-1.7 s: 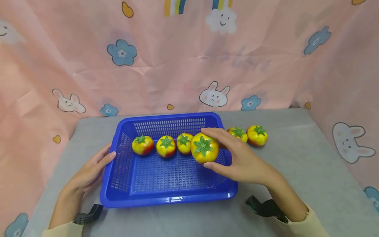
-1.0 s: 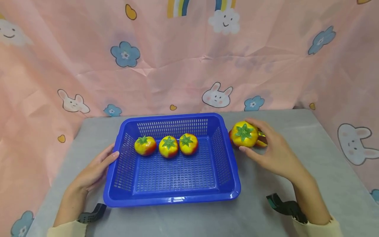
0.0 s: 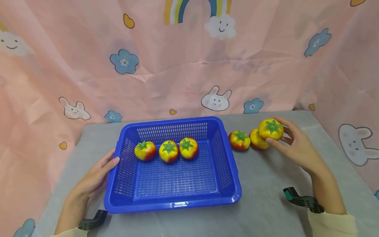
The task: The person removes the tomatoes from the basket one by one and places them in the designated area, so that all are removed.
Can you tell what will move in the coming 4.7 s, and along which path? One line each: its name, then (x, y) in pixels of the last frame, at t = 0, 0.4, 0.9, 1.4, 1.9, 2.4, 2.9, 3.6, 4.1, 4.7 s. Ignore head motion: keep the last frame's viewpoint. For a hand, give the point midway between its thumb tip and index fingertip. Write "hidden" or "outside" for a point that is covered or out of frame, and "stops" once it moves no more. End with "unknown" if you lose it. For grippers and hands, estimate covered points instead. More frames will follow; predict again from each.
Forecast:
yellow-red tomato: (271, 130) (282, 130) (284, 135) (281, 137) stops
right hand: (275, 128) (286, 127) (288, 132) (285, 134) (284, 134) (285, 133) (289, 129) (282, 125) (249, 126) (218, 130)

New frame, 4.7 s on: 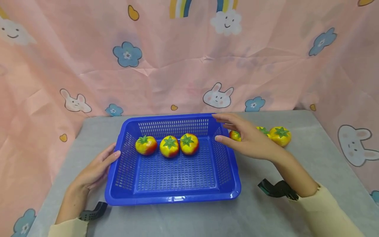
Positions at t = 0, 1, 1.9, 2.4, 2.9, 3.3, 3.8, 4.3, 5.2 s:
yellow-red tomato: (189, 144) (189, 144) (188, 144) (187, 144) (186, 143) (185, 142) (192, 133) (208, 132) (236, 140)
right hand: (220, 128) (189, 133) (188, 139) (186, 144) (186, 142) (185, 140) (193, 133) (209, 132) (239, 137)

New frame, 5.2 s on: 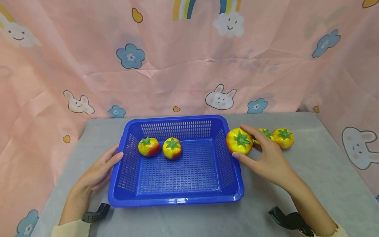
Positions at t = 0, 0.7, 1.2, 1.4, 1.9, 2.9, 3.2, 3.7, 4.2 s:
yellow-red tomato: (239, 142) (251, 154) (250, 155) (250, 155) (251, 156) (250, 157) stops
right hand: (241, 139) (253, 153) (251, 155) (252, 155) (253, 156) (253, 156) (253, 156) (254, 156) (256, 155)

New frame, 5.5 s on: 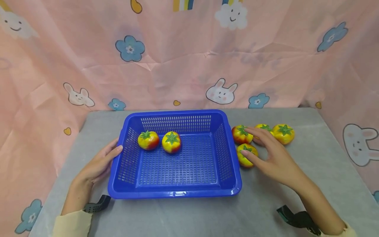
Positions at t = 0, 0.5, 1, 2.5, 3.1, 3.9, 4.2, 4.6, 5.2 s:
right hand: (247, 141) (237, 135) (222, 129) (180, 130) (175, 136) (173, 140) stops

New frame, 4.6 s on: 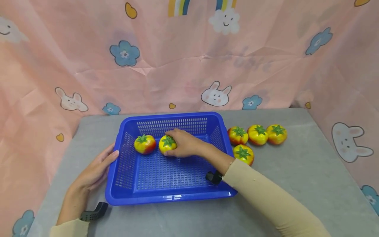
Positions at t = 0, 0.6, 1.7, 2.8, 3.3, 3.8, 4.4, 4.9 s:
yellow-red tomato: (168, 145) (168, 145) (167, 145) (164, 143) (174, 139) (189, 139) (205, 145) (218, 147)
right hand: (170, 143) (170, 144) (169, 143) (165, 141) (175, 137) (190, 139) (207, 143) (218, 145)

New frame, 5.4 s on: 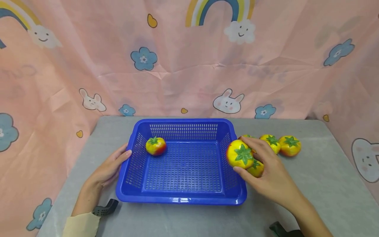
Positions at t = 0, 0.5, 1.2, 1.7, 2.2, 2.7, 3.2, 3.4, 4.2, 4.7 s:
yellow-red tomato: (240, 155) (256, 158) (274, 157) (278, 159) (277, 163) (275, 165) stops
right hand: (241, 153) (258, 155) (276, 155) (280, 156) (279, 159) (277, 163) (276, 163) (276, 163) (283, 158) (280, 155)

